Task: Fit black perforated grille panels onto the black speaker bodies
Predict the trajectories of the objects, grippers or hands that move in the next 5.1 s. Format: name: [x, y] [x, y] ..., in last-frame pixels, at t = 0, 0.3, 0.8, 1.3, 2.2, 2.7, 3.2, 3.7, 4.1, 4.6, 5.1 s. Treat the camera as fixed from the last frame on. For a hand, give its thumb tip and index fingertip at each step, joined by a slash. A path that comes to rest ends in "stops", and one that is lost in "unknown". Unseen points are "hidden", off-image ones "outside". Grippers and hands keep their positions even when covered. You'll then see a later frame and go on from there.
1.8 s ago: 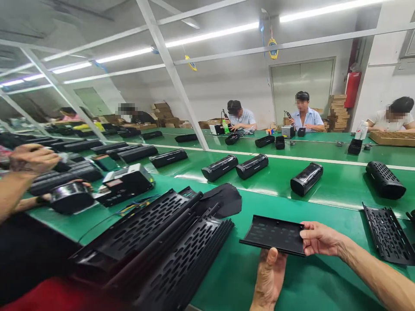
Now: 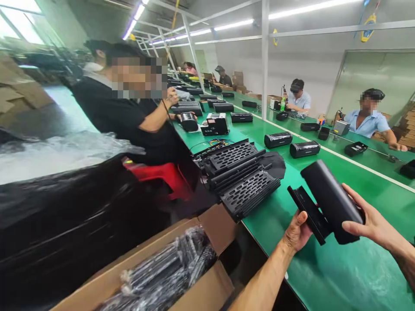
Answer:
black perforated grille panel: [309, 213] [300, 213] hidden hidden hidden hidden [385, 242] [365, 226] [362, 220] [381, 196] [393, 181]
black speaker body: [332, 200] [318, 209] [315, 210] [314, 205] [361, 208] [354, 231] [370, 224] [359, 224] [357, 221] [376, 201] [389, 187]
right hand: [343, 221]/[342, 186] [330, 229]/[327, 192] [329, 226]/[326, 190] [325, 228]/[340, 204] [341, 234]/[358, 192] [347, 253]/[336, 209] [362, 240]/[356, 208] [360, 215]/[354, 211] [359, 230]/[350, 219] unknown

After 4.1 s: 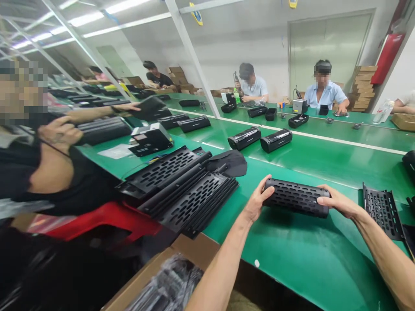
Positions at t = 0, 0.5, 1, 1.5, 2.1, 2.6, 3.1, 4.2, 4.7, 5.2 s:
black perforated grille panel: [296, 197] [330, 169] [350, 153] stops
black speaker body: [296, 199] [328, 175] [349, 159] stops
black perforated grille panel: [383, 213] [383, 213] [383, 213] [380, 214] [372, 178] [282, 223] [286, 222] stops
black mesh cloth piece: hidden hidden hidden hidden hidden hidden hidden [290, 167] [302, 194] [288, 220]
black mesh cloth piece: hidden hidden hidden hidden hidden hidden hidden [262, 180] [266, 186] [264, 189]
left hand: [273, 188]/[271, 177] [277, 180]/[269, 172] [284, 188]/[279, 182] [284, 187]/[283, 185] [285, 187]/[284, 187] [260, 187]/[265, 188] [266, 193]/[268, 192] [256, 180]/[259, 178] [263, 195]/[267, 174] [281, 210]/[277, 214]

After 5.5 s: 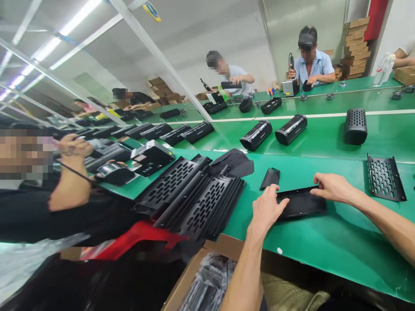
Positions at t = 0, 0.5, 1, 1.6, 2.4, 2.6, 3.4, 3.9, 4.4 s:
left hand: [284, 199]/[279, 191] [279, 196]/[274, 200] [277, 200]/[273, 199] [276, 200]/[275, 200] [279, 202]/[278, 198] [277, 200]/[278, 199] [276, 199]/[276, 199] stops
right hand: [313, 190]/[315, 186] [313, 188]/[314, 191] [306, 190]/[307, 189] [310, 191]/[309, 188] stops

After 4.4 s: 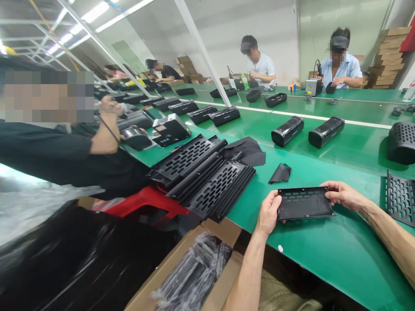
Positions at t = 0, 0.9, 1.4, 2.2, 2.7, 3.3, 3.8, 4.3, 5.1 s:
black perforated grille panel: [305, 204] [305, 204] [306, 204] [304, 203] [306, 204] [297, 196] [285, 215] [287, 218] [288, 219]
black mesh cloth piece: [305, 206] [305, 205] [306, 206] [304, 205] [306, 206] [297, 196] [285, 216] [287, 219] [288, 219]
left hand: [283, 193]/[283, 197] [280, 197]/[282, 191] [284, 200]/[285, 193] [284, 205]/[285, 194] [284, 207]/[284, 195] [267, 214]/[282, 190] [271, 228]/[288, 203] [267, 223]/[286, 200] [270, 222]/[297, 201]
right hand: [323, 198]/[319, 191] [324, 202]/[329, 206] [326, 202]/[329, 206] [326, 205]/[328, 206] [326, 206]/[328, 206] [322, 204]/[320, 204] [335, 144]/[342, 145] [347, 130]/[346, 131] unknown

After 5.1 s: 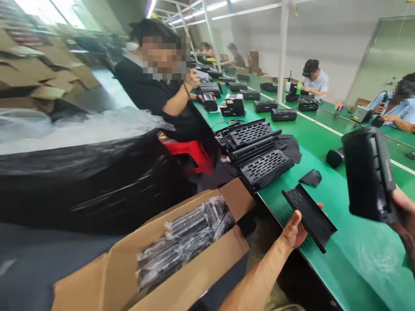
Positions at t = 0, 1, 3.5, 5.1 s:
black perforated grille panel: [309, 217] [296, 219] [347, 190] hidden
black speaker body: hidden [303, 212] [350, 200] hidden
left hand: [297, 211]/[320, 206] [304, 215]/[317, 194] [310, 187]/[305, 171] unknown

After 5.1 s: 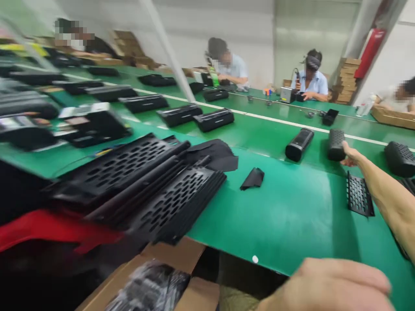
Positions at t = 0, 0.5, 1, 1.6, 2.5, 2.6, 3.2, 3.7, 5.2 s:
black perforated grille panel: [359, 194] [359, 194] [293, 211] [293, 211] [292, 209] [293, 210] [288, 216] [287, 218] [285, 216]
black mesh cloth piece: [253, 179] [253, 179] [249, 183] [256, 205] [295, 209] [296, 210] [296, 214] [294, 216] [290, 212]

